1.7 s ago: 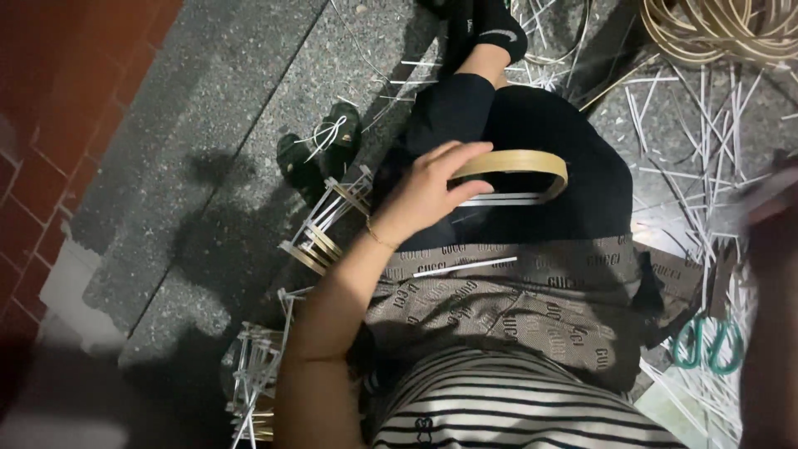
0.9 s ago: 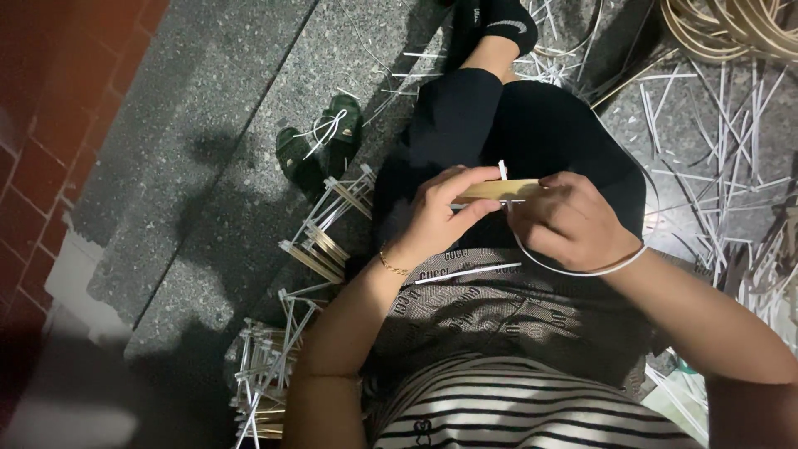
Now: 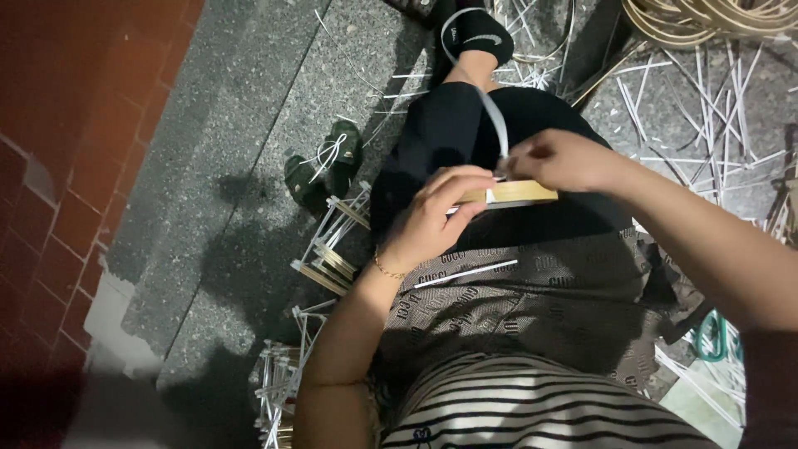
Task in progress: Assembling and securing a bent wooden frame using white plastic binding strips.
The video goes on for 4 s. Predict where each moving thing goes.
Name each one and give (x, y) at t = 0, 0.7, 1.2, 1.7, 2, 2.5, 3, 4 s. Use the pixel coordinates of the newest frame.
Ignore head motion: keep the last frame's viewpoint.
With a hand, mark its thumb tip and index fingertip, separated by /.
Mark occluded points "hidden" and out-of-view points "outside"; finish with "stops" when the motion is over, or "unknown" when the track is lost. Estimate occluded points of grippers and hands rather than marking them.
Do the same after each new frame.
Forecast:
bent wooden frame with white crossbars: (509, 192) (489, 203) (513, 206) (508, 199) (511, 203) (500, 200) (503, 206) (489, 207)
long white plastic binding strip: (494, 118) (542, 223) (561, 107) (532, 131) (567, 168) (536, 152) (548, 197) (555, 216)
left hand: (481, 204)/(489, 185) (489, 215)/(492, 195) (488, 222)/(493, 200) (487, 208)/(489, 189) (497, 220)/(493, 191) (483, 214)/(485, 194) (495, 220)/(494, 199) (493, 217)/(490, 199)
right hand: (513, 176)/(513, 181) (500, 188)/(510, 191) (629, 31)/(634, 30) (509, 243)/(491, 240) (501, 153)/(510, 166) (578, 121)/(596, 132) (513, 185)/(519, 185) (514, 208)/(509, 204)

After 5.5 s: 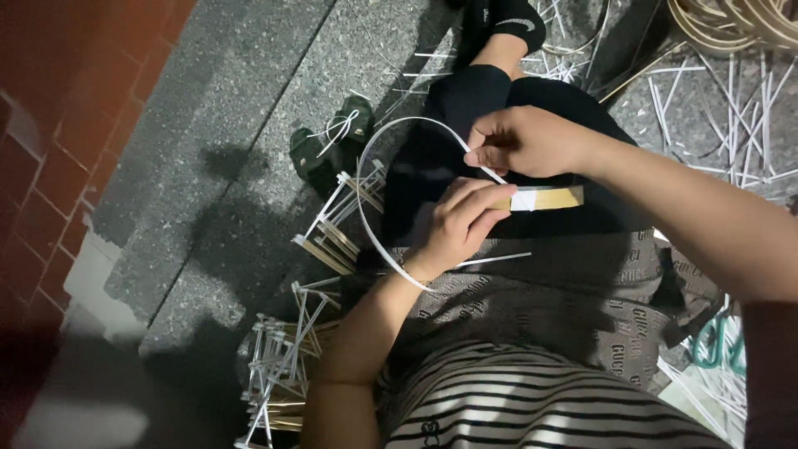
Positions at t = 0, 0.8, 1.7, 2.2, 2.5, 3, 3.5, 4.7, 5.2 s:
bent wooden frame with white crossbars: (534, 200) (529, 186) (527, 194) (542, 175) (553, 179) (550, 193) (530, 195) stops
long white plastic binding strip: (387, 131) (553, 255) (568, 134) (635, 95) outside (530, 155) (675, 123) (534, 86) (527, 88)
left hand: (506, 211)/(509, 188) (508, 196)/(517, 179) (513, 207)/(516, 188) (531, 197)/(521, 171) (533, 187)/(530, 162) (537, 207)/(531, 181) (550, 207)/(525, 179) (545, 197)/(518, 166) (547, 195)/(519, 164)
right hand: (472, 157)/(479, 158) (541, 247)/(536, 234) (554, 236)/(540, 219) (732, 44)/(717, 43) outside (595, 169)/(582, 164) (555, 176)/(554, 161) (543, 177)/(535, 154) (541, 179)/(532, 159)

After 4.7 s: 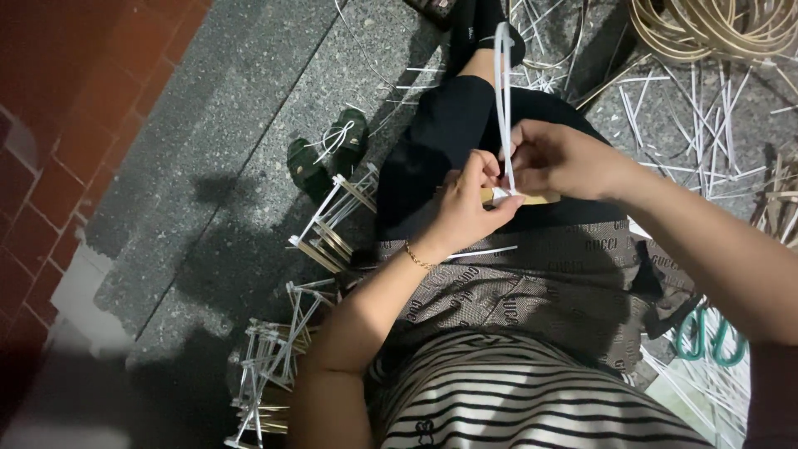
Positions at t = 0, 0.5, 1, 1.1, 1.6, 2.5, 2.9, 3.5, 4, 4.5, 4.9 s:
bent wooden frame with white crossbars: (509, 196) (507, 192) (503, 175) (513, 185) (505, 178) (538, 132) (575, 201) (569, 214) (477, 168) (560, 203) (523, 160)
long white plastic binding strip: (504, 100) (498, 101) (474, 105) (491, 136) (505, 305) (707, 196) (680, 265) (615, 309) (433, 53) (507, 127) (556, 162)
left hand: (519, 198)/(494, 170) (521, 197)/(494, 168) (505, 174)/(483, 152) (504, 178)/(480, 155) (501, 165)/(487, 147) (581, 189)/(590, 160) (542, 218)/(560, 180) (542, 222)/(555, 196) (409, 125)/(415, 115) (483, 199)/(488, 200) (467, 192)/(471, 191)
right hand: (516, 180)/(508, 160) (515, 182)/(505, 165) (518, 209)/(505, 195) (613, 244)/(603, 243) (543, 196)/(544, 175) (657, 175)/(646, 166) (628, 241)/(621, 213) (590, 279)/(583, 268) (591, 202)/(584, 192) (512, 213)/(503, 199) (783, 128)/(771, 129)

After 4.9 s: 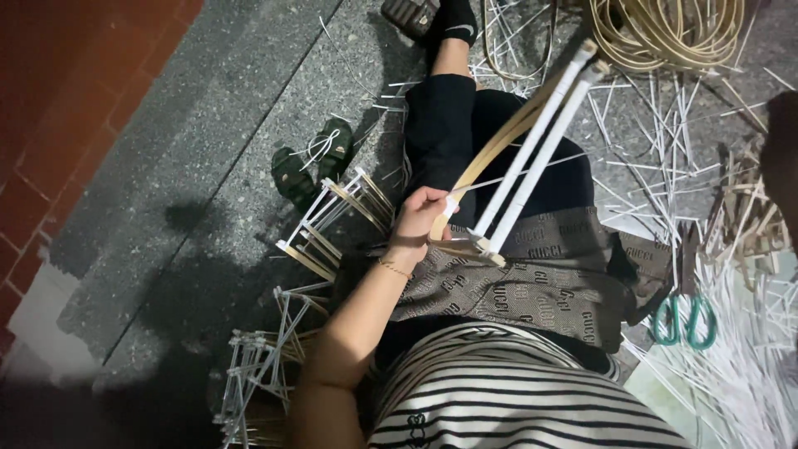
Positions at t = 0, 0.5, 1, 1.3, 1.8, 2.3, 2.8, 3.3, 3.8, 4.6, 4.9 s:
bent wooden frame with white crossbars: (499, 168) (526, 222) (562, 242) (574, 240) (580, 232) (563, 219) (566, 213) (563, 217) (536, 206) (463, 246) (463, 260)
long white plastic binding strip: (530, 170) (506, 168) (525, 248) (537, 235) (547, 233) (532, 180) (558, 174) (499, 206) (498, 231) (532, 204) (542, 212)
left hand: (446, 200)/(450, 199) (469, 203)/(470, 203) (485, 206)/(487, 202) (492, 205)/(495, 203) (487, 205)/(490, 205) (486, 206)/(489, 207) (476, 196)/(479, 197) (469, 197)/(473, 193) (480, 208)/(485, 207) (487, 231)/(494, 229) (507, 239)/(507, 238)
right hand: (731, 134)/(720, 135) (507, 228)/(501, 218) (499, 228)/(497, 215) (501, 229)/(502, 213) (503, 219)/(500, 204) (566, 179)/(570, 181) (573, 194)/(575, 197) (525, 224)/(530, 213) (522, 206)/(527, 193) (590, 207)/(584, 210) (557, 237)/(554, 195)

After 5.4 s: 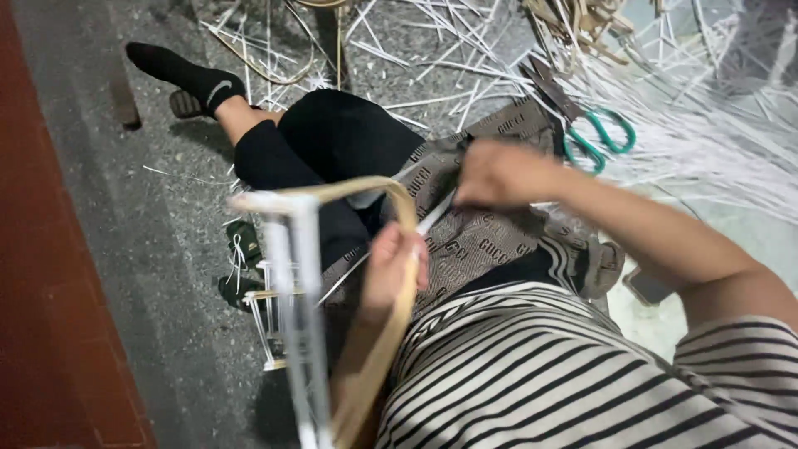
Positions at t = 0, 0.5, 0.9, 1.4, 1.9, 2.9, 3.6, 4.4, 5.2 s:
bent wooden frame with white crossbars: (349, 281) (326, 218) (342, 215) (385, 183) (241, 202) (296, 235) (328, 262) (331, 261) (342, 263)
long white plastic binding strip: (434, 215) (414, 143) (430, 155) (457, 155) (408, 175) (415, 185) (348, 180) (426, 322) (339, 273)
green-handled scissors: (577, 120) (574, 98) (518, 219) (499, 209) (568, 160) (449, 313) stops
left hand: (405, 229)/(412, 239) (385, 211)/(391, 188) (400, 208)/(412, 209) (415, 219)/(428, 211) (292, 259)/(289, 238) (299, 261)/(271, 242) (331, 272)/(315, 259) (323, 282)/(311, 265) (333, 281)/(329, 268)
right hand: (476, 189)/(477, 184) (603, 140)/(596, 91) (526, 239)/(515, 191) (518, 219)/(506, 182) (574, 170)/(581, 142) (408, 182)/(401, 168) (341, 198)/(338, 202) (348, 275)/(348, 276) (346, 252)/(365, 249)

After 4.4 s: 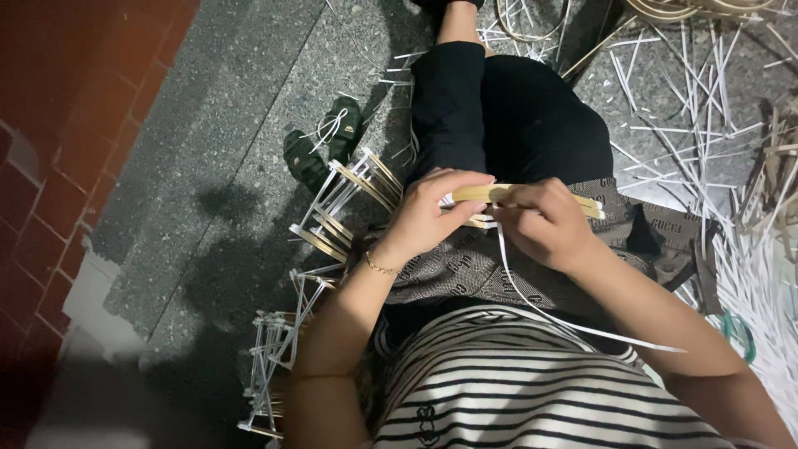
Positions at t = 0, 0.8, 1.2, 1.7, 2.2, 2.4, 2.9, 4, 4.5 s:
bent wooden frame with white crossbars: (505, 196) (488, 205) (487, 190) (481, 206) (495, 212) (505, 209) (504, 210) (511, 203) (503, 147)
long white plastic binding strip: (542, 312) (473, 210) (477, 195) (509, 174) (496, 189) (479, 222) (496, 122) (482, 142) (485, 164)
left hand: (480, 206)/(486, 184) (472, 212)/(476, 199) (473, 198)/(477, 191) (476, 209)/(476, 194) (470, 223)/(474, 205) (473, 215)/(476, 199) (486, 223)/(487, 200) (471, 209)/(495, 184) (443, 161)/(460, 157)
right hand: (498, 219)/(511, 220) (502, 200)/(508, 211) (505, 214)/(490, 201) (499, 181)/(515, 186) (497, 187)/(515, 194) (496, 239)/(492, 234) (490, 164)/(501, 175) (482, 178)/(494, 194) (534, 164)/(522, 156)

